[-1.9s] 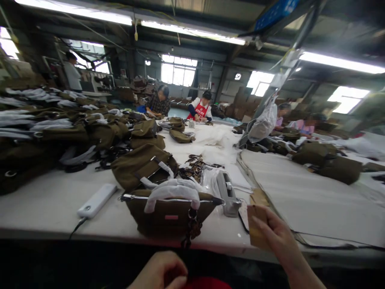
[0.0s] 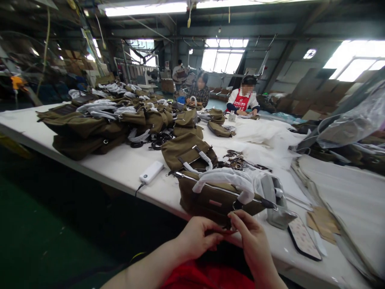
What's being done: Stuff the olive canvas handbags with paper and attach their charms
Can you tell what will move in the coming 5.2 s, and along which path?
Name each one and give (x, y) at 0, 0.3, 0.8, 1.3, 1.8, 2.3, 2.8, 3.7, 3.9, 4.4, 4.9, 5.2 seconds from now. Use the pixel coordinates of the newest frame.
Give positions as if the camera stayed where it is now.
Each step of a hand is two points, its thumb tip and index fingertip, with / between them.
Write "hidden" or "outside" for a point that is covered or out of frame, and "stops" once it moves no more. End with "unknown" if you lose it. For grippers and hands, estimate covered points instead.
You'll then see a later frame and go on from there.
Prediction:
brown paper hang tag: (224, 233) (208, 215) (189, 201) (190, 199) (198, 200) (198, 201) (198, 202) (196, 207) stops
olive canvas handbag with wrapped handles: (217, 200) (217, 200) (219, 202) (219, 202) (227, 201) (228, 201) (226, 202) stops
leopard-print bear charm with ring and strap: (235, 212) (235, 212) (235, 212) (235, 212) (235, 212) (235, 212) (235, 212) (235, 212) (235, 212) (244, 220) stops
left hand: (225, 238)/(230, 236) (201, 209)/(201, 206) (189, 179)/(189, 183) (197, 185)/(200, 189) (209, 184)/(209, 186) (209, 183)/(210, 186) (209, 185)/(209, 187) (189, 205)/(189, 210) (202, 220)/(202, 226) (229, 236)/(229, 225) (235, 249)/(235, 247) (233, 248)/(234, 248)
right hand: (231, 215)/(230, 219) (222, 204)/(219, 204) (200, 182)/(203, 196) (207, 185)/(204, 194) (216, 185)/(215, 190) (216, 186)/(215, 190) unknown

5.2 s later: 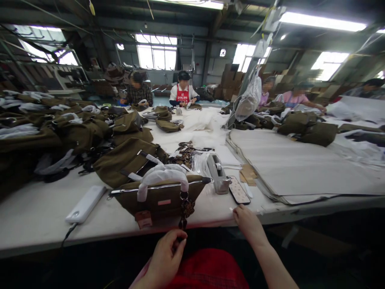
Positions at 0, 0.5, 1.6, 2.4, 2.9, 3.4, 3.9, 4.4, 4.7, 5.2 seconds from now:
leopard-print bear charm with ring and strap: (186, 209) (185, 208) (185, 208) (185, 210) (185, 210) (186, 215) stops
left hand: (183, 240)/(186, 239) (209, 254)/(208, 244) (199, 252)/(191, 265) (179, 211)/(182, 204) (177, 201)/(183, 212) (185, 210)/(185, 205) (183, 211)/(184, 205) (183, 211)/(184, 205) (185, 211)/(184, 205) (183, 213)/(183, 209)
right hand: (235, 212)/(234, 215) (222, 255)/(225, 264) (199, 252)/(197, 261) (186, 211)/(187, 216) (189, 213)/(191, 221) (193, 211)/(192, 216) (191, 206)/(189, 209) (190, 205)/(187, 208) (187, 204)/(186, 208) (186, 207)/(183, 209)

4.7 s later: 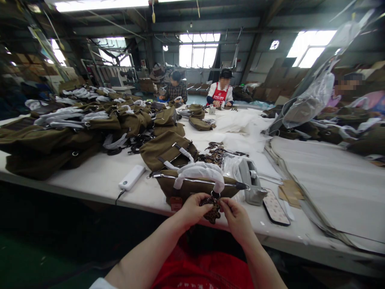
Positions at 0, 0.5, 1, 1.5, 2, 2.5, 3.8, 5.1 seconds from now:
left hand: (218, 207)/(216, 201) (216, 208)/(214, 205) (209, 203)/(211, 201) (208, 203)/(210, 199) (209, 202)/(212, 199) (209, 201)/(212, 200) (207, 204)/(210, 200) (210, 199)/(210, 202)

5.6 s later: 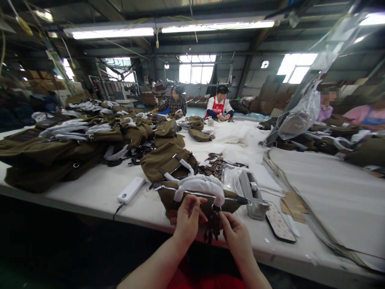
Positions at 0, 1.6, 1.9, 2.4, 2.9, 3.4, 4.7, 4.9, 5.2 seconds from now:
olive canvas handbag with wrapped handles: (197, 203) (197, 203) (197, 203) (204, 206) (207, 207) (211, 208) (208, 210) (206, 206) (201, 205)
leopard-print bear charm with ring and strap: (214, 224) (218, 224) (217, 221) (220, 219) (225, 227) (224, 226) (221, 231) (219, 220) (217, 220)
left hand: (201, 201)/(200, 205) (216, 218)/(221, 219) (216, 210)/(216, 212) (222, 194)/(220, 198) unknown
right hand: (219, 213)/(216, 219) (220, 213)/(218, 217) (227, 214)/(224, 218) (246, 215)/(236, 214) (239, 214)/(236, 217) (235, 215)/(231, 219) (227, 212)/(227, 227) (234, 207)/(232, 212) (219, 217)/(222, 221)

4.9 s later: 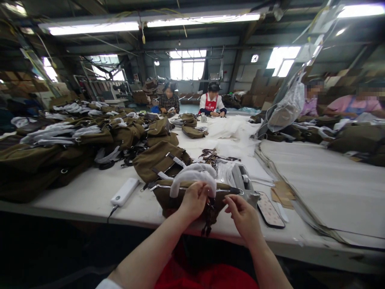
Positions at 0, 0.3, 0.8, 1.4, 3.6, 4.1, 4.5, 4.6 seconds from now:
olive canvas handbag with wrapped handles: (192, 201) (185, 201) stops
leopard-print bear charm with ring and strap: (210, 214) (209, 214) (211, 213) (202, 216) stops
smartphone in patterned case: (270, 210) (270, 210) (270, 210) (270, 210) (281, 205) (272, 203) (266, 210) (272, 212)
left hand: (208, 188)/(211, 191) (199, 215)/(204, 209) (211, 218)/(211, 216) (195, 218)/(196, 216) unknown
right hand: (224, 200)/(223, 205) (211, 211)/(214, 215) (218, 210)/(216, 214) (208, 219)/(205, 222) (292, 201)/(275, 197) (271, 199)/(273, 202) (266, 200)/(271, 196) (274, 199)/(282, 195)

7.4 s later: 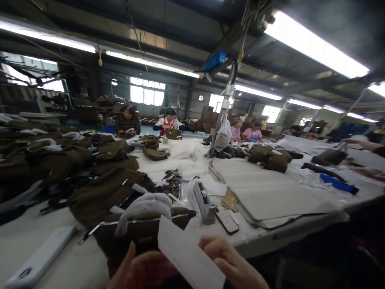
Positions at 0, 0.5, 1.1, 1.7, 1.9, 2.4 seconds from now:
leopard-print bear charm with ring and strap: hidden (165, 247) (165, 247) (177, 248) (175, 242) hidden
white wrapping paper sheet: (188, 255) outside outside outside (160, 273) (173, 288)
right hand: (204, 259)/(204, 263) outside (160, 249)/(177, 223) (176, 251)/(170, 235) (177, 254)/(170, 239) unknown

